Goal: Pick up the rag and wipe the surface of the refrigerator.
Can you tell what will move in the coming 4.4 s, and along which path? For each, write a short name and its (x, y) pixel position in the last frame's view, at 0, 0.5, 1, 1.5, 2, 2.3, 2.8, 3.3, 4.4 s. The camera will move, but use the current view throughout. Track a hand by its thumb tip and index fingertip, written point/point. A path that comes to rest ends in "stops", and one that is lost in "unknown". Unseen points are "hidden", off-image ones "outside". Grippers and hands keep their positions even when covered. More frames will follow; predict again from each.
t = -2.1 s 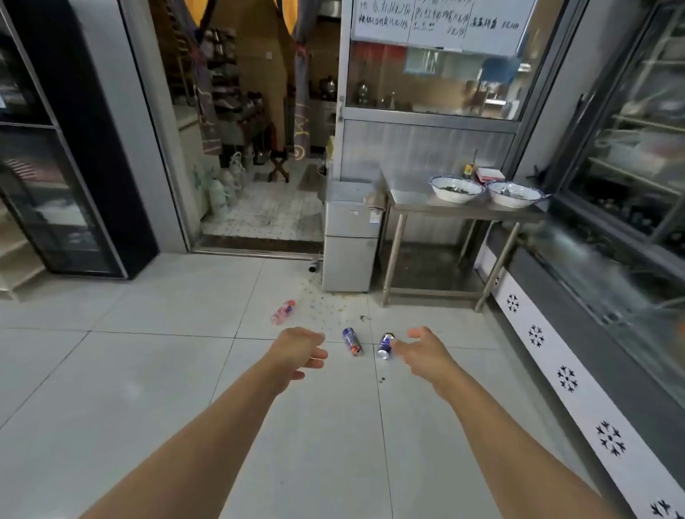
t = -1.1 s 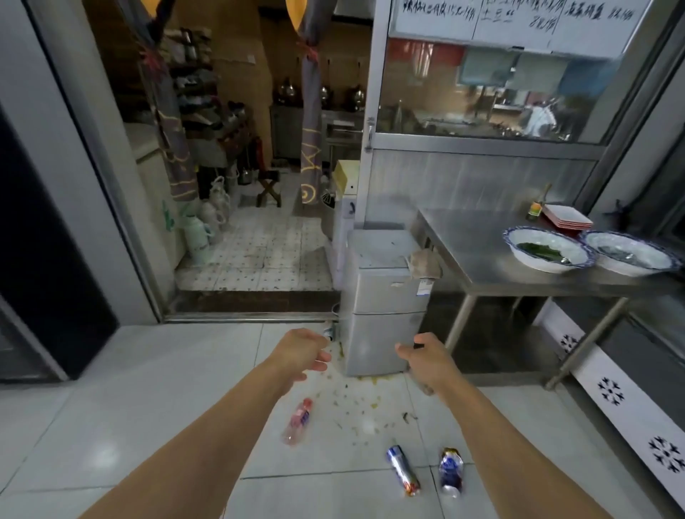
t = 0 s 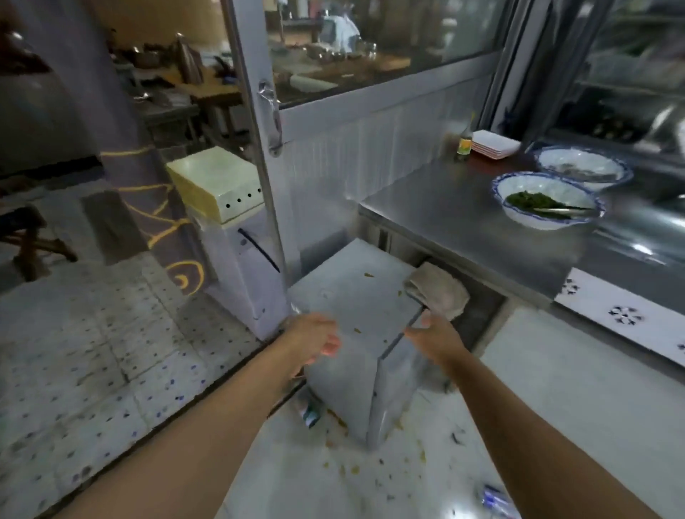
gray-brown cloth rag: (437, 290) (437, 290) (432, 283) (423, 258) (379, 254) (375, 264) (390, 276) (401, 291) (372, 260)
left hand: (335, 325)/(341, 326) (353, 270)/(356, 277) (372, 256)/(375, 258) (373, 250)/(378, 249) (376, 237)/(380, 240) (369, 243)/(367, 231) (380, 266)/(378, 262) (369, 263)/(374, 255) (327, 262)/(331, 247)
right hand: (404, 330)/(412, 327) (411, 300)/(428, 302) (412, 292)/(431, 271) (426, 265)/(429, 261) (391, 241)/(400, 251) (402, 265)/(413, 250) (401, 273)/(407, 271) (417, 275)/(430, 270) (353, 268)/(368, 251)

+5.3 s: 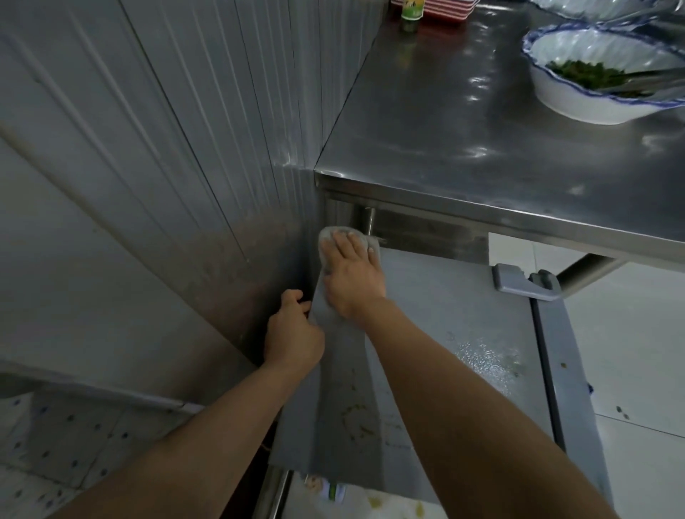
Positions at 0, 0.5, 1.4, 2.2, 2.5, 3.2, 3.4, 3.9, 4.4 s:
gray-brown cloth rag: (348, 242) (476, 265) (347, 256) (445, 311) (531, 317) (554, 321) (578, 386) (581, 412) (463, 393)
left hand: (316, 320)/(296, 287) (316, 324)/(299, 288) (296, 367)/(287, 326) (319, 383)/(313, 335) (358, 378)/(349, 327) (440, 368)/(441, 325) (439, 367)/(440, 328) (412, 393)/(423, 348) (346, 408)/(362, 366)
right hand: (329, 267)/(326, 232) (465, 285)/(465, 253) (334, 279)/(334, 241) (440, 340)/(431, 300) (513, 343)/(527, 306) (548, 353)/(550, 314) (578, 424)/(563, 374) (568, 449)/(563, 393) (427, 425)/(441, 374)

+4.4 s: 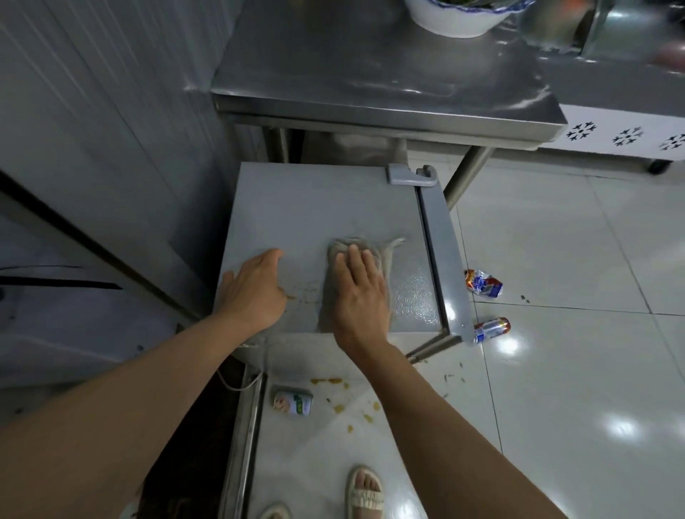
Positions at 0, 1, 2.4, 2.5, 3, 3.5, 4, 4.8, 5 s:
gray-brown cloth rag: (362, 255) (292, 270) (221, 262) (217, 275) (231, 300) (386, 293) (382, 292) (455, 261) (454, 276)
left hand: (272, 285)/(282, 254) (223, 312)/(225, 269) (177, 350)/(177, 309) (176, 350)/(175, 310) (196, 343)/(188, 303) (247, 339)/(249, 304) (313, 324)/(311, 289) (383, 299)/(386, 265) (385, 286)/(389, 254)
right hand: (337, 284)/(344, 245) (288, 305)/(274, 270) (233, 287)/(217, 258) (215, 307)/(205, 288) (240, 348)/(223, 316) (398, 339)/(376, 299) (390, 331)/(369, 297) (433, 299)/(437, 255) (439, 317)/(438, 270)

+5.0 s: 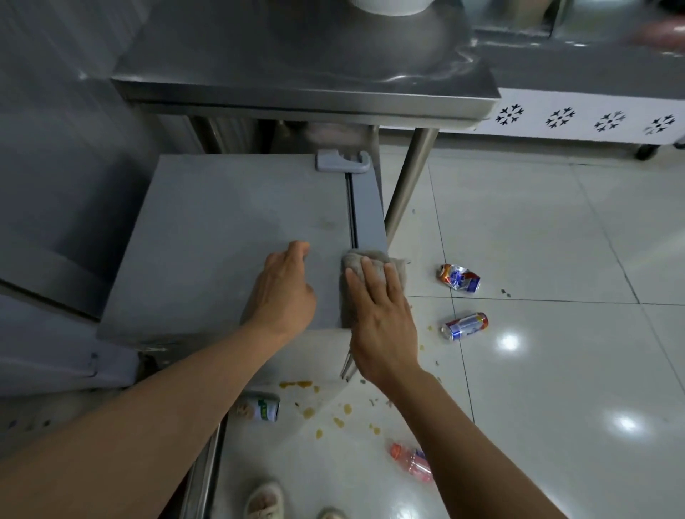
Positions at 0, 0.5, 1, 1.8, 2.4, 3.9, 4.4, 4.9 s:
gray-brown cloth rag: (371, 268) (360, 177) (340, 204) (343, 316) (293, 364) (126, 343) (185, 358) (219, 355)
left hand: (298, 281)/(305, 246) (295, 224)/(301, 193) (283, 223)/(291, 191) (256, 350)/(263, 308) (173, 392)/(179, 341) (114, 350)/(75, 343) (146, 365)/(132, 356) (176, 377)/(152, 362)
right hand: (356, 313)/(354, 262) (336, 211)/(347, 169) (323, 232)/(324, 202) (347, 363)/(321, 320) (280, 423)/(274, 365) (146, 356)/(109, 351) (207, 377)/(180, 366) (239, 370)/(211, 363)

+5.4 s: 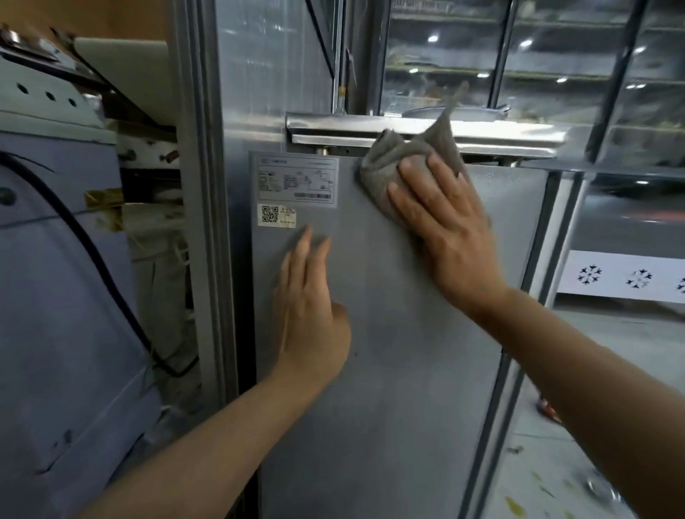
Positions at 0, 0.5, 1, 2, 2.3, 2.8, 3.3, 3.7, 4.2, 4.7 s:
gray-brown cloth rag: (410, 166) (480, 187) (488, 285) (509, 349) (495, 308) (440, 388) (384, 392) (365, 311) (313, 331) (279, 382)
left hand: (322, 298)/(320, 232) (377, 309)/(387, 246) (412, 335)/(433, 276) (440, 387)/(464, 331) (422, 388)/(448, 331) (368, 409)/(388, 348) (317, 410)/(335, 351) (276, 417)/(292, 356) (260, 429)/(257, 365) (260, 441)/(234, 383)
right hand: (415, 215)/(401, 180) (490, 228)/(477, 196) (500, 322)/(479, 293) (528, 394)/(503, 357) (503, 332)/(516, 283) (460, 405)/(436, 380) (393, 418)/(363, 397) (365, 336)/(356, 308) (327, 351)/(305, 333) (296, 400)/(273, 383)

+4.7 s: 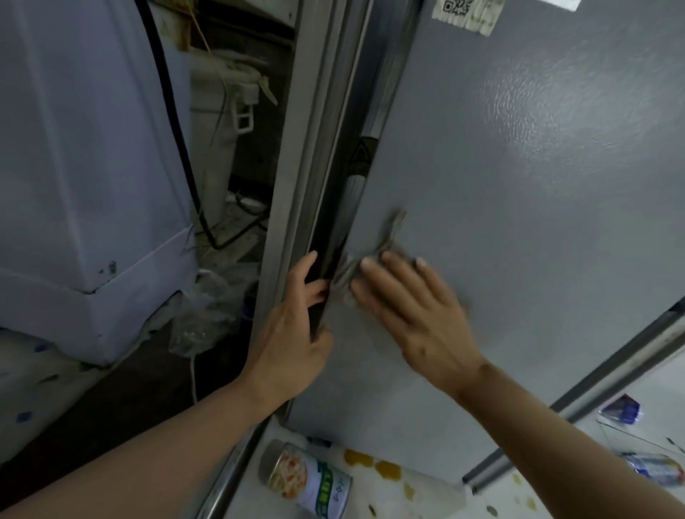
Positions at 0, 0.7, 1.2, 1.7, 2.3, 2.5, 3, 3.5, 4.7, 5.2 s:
gray-brown cloth rag: (372, 268) (330, 322) (387, 366) (469, 342) (528, 364) (508, 415) (544, 397) (586, 370) (447, 435) (390, 416)
left hand: (330, 325)/(323, 251) (291, 360)/(296, 306) (328, 367)/(332, 303) (374, 386)/(395, 324) (433, 401)/(467, 344) (442, 406)/(478, 351) (469, 410)/(512, 358) (465, 423)/(515, 375) (358, 443)/(402, 400) (328, 430)/(360, 373)
right hand: (391, 292)/(363, 267) (341, 346)/(315, 324) (403, 393)/(368, 370) (479, 373)/(458, 343) (533, 387)/(520, 362) (519, 437)/(493, 410) (547, 408)/(541, 392) (596, 386)/(595, 371) (465, 446)/(446, 423) (405, 439)/(385, 413)

